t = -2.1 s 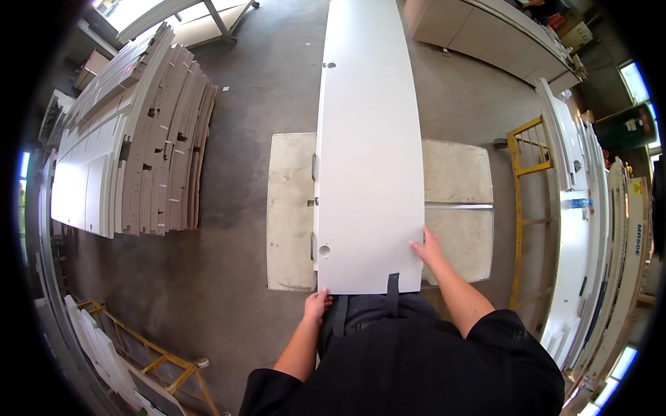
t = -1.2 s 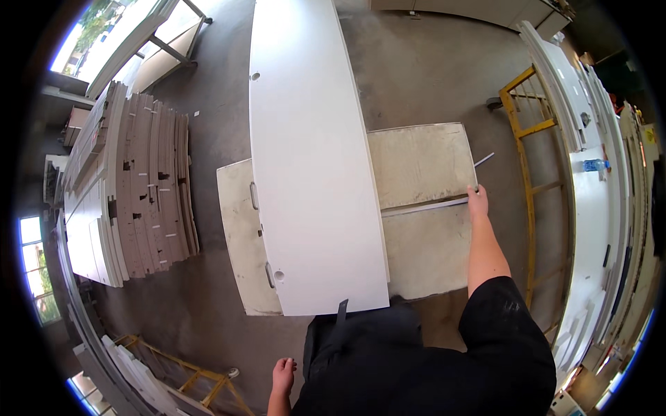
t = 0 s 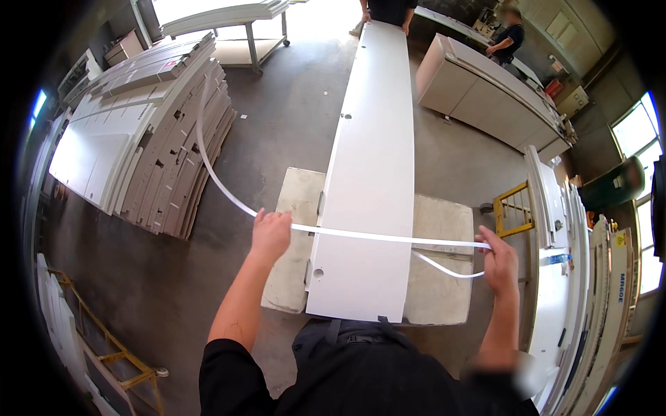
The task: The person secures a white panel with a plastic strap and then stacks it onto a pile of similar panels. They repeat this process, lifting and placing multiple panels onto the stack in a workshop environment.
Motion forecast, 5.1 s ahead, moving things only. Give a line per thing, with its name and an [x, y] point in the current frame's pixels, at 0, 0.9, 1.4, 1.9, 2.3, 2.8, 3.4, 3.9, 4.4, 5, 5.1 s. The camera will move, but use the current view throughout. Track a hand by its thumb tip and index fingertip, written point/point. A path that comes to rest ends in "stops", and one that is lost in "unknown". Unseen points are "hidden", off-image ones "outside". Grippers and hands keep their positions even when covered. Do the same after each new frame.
bundle of long white panels: [375, 156] [375, 156] [375, 156] [375, 156] [375, 156] [375, 156] [375, 156] [375, 156] [376, 172] [375, 155] [375, 155]
white plastic strap: [369, 236] [451, 278] [459, 293] [458, 294] [463, 260] [410, 238] [367, 240] [358, 241] [364, 243] stops
left hand: [284, 225]/[288, 216] [289, 228]/[292, 224] [301, 233]/[302, 230] [311, 238]/[312, 234] [311, 236]/[311, 231] [287, 258]/[281, 250] [266, 326]/[266, 325] [288, 312]/[286, 311] [306, 302]/[296, 297] [314, 294]/[300, 291] [314, 294]/[300, 291]
right hand: [488, 246]/[484, 230] [640, 270]/[636, 250] [634, 262]/[627, 249] [626, 251]/[620, 243] [603, 240]/[597, 234] [494, 242]/[493, 233] [426, 239]/[425, 235] [399, 252]/[401, 249] [398, 295]/[404, 289] [392, 301]/[402, 297] [392, 302]/[401, 298]

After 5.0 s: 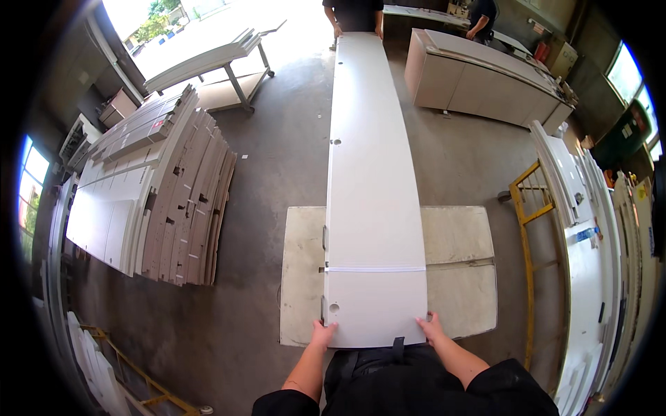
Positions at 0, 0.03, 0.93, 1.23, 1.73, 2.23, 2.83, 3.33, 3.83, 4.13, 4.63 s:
bundle of long white panels: [371, 177] [371, 177] [374, 184] [372, 185] [373, 185] [375, 191] [378, 190] hidden hidden hidden [374, 194]
white plastic strap: [377, 269] [377, 269] [377, 269] [377, 269] [377, 269] [377, 269] [454, 233] [556, 290] [543, 311] [632, 318] hidden
left hand: [336, 324]/[322, 323] [336, 324]/[322, 323] [336, 317]/[325, 321] [335, 313]/[329, 320] [338, 310]/[333, 318] [333, 330]/[323, 331] [329, 339]/[318, 338] unknown
right hand: [416, 320]/[426, 313] [415, 320]/[426, 314] [418, 316]/[426, 314] [421, 306]/[417, 315] [424, 304]/[420, 313] [435, 292]/[441, 294] [455, 244]/[454, 248] [551, 288]/[546, 286] [548, 311]/[545, 315] [618, 299]/[617, 297] [463, 266]/[463, 273]

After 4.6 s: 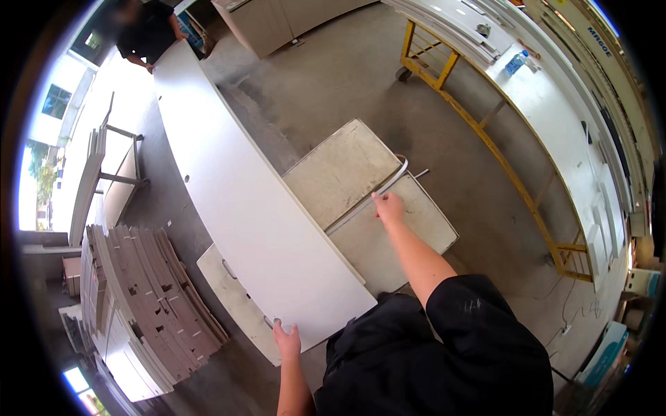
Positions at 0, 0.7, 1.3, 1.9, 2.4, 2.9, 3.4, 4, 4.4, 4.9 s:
bundle of long white panels: [241, 198] [240, 203] [240, 203] [240, 203] [240, 203] [240, 203] [240, 203] [240, 203] [230, 206] [238, 201]
white plastic strap: [375, 194] [382, 194] [320, 225] [227, 332] [224, 304] [244, 305] [277, 284] [323, 278] [265, 287] [287, 265]
left hand: [294, 327]/[278, 322] [316, 371]/[311, 370] [247, 332]/[237, 318] [199, 344]/[197, 339] [213, 313]/[217, 304] [228, 304]/[226, 295] [256, 290]/[254, 283] [265, 292]/[253, 284] [282, 318]/[264, 315] [307, 335]/[305, 339]
right hand: [376, 196]/[383, 200] [412, 161]/[417, 153] [327, 136]/[304, 111] [384, 170]/[364, 142] [490, 58]/[462, 36] [522, 63]/[492, 36] [484, 76]/[457, 43] [370, 204]/[369, 193] [306, 251]/[300, 246] [324, 246]/[324, 238]

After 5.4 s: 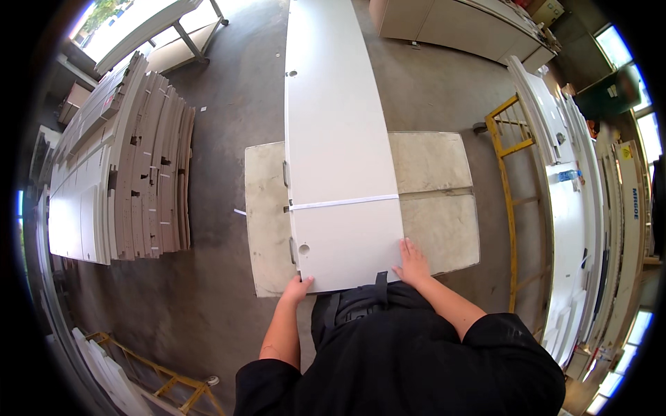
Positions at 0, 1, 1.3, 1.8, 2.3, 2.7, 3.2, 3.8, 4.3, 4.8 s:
bundle of long white panels: [338, 123] [338, 123] [338, 123] [338, 123] [339, 123] [336, 121] [337, 124] [337, 105] [341, 98] [288, 95]
white plastic strap: [344, 202] [344, 202] [344, 202] [344, 202] [344, 202] [344, 202] [344, 202] [346, 199] [356, 205] [325, 216]
left hand: [311, 278]/[304, 279] [312, 277]/[306, 278] [312, 277]/[307, 278] [311, 277]/[307, 278] [311, 277]/[308, 277] [304, 265]/[305, 271] [305, 263]/[297, 270] [303, 256]/[304, 261] [316, 263]/[315, 269] [269, 307]/[267, 291]
right hand: [396, 265]/[404, 239] [392, 269]/[404, 238] [392, 269]/[404, 238] [392, 269]/[404, 238] [392, 269]/[405, 239] [392, 266]/[407, 238] [393, 259]/[405, 254] [396, 248]/[395, 252] [414, 256]/[409, 254] [396, 290]/[393, 280]

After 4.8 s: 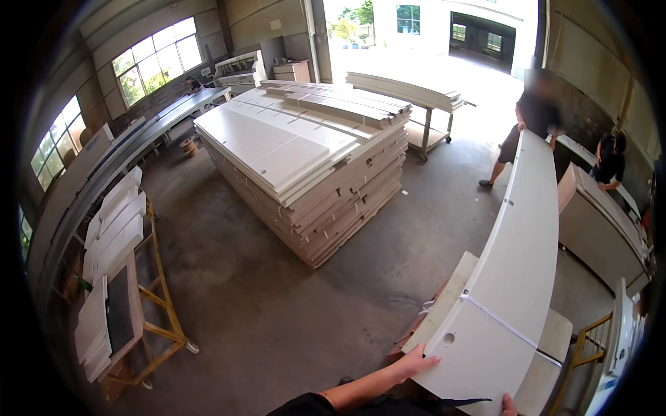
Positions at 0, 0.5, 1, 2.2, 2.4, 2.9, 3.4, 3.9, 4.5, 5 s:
bundle of long white panels: [522, 239] [405, 188] [276, 157] [198, 121] [198, 119] [198, 107] [206, 101] [213, 97] [237, 91] [243, 95]
white plastic strap: [502, 323] [386, 272] [264, 214] [187, 142] [188, 135] [189, 118] [199, 110] [212, 110] [235, 103] [238, 105]
left hand: [439, 356]/[432, 348] [292, 277]/[300, 275] [208, 205]/[221, 204] [182, 140]/[191, 140] [184, 133]/[193, 133] [191, 120]/[198, 121] [202, 112]/[208, 113] [217, 106]/[223, 107] [239, 98]/[246, 100] [243, 103]/[250, 104]
right hand: [501, 398]/[494, 396] [375, 360]/[371, 361] [230, 287]/[237, 291] [162, 171]/[167, 177] [166, 160]/[169, 167] [166, 139]/[170, 145] [182, 126]/[183, 130] [195, 114]/[195, 119] [219, 107]/[218, 112] [222, 110]/[221, 114]

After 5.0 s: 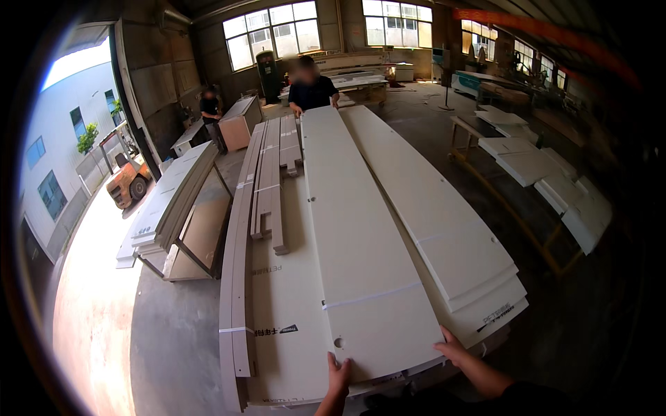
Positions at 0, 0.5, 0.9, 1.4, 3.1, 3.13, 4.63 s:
bundle of long white panels: [350, 218] [353, 217] [351, 217] [358, 214] [367, 218] stops
white plastic strap: [373, 296] [371, 287] [370, 287] [372, 281] [376, 279] stops
left hand: [348, 361]/[330, 355] [347, 357]/[329, 347] [347, 352]/[331, 354] [342, 346]/[329, 350] [349, 344]/[335, 347] stops
right hand: [434, 347]/[438, 328] [432, 340]/[437, 322] [431, 336]/[435, 318] [435, 342]/[442, 328] [427, 334]/[425, 339] stops

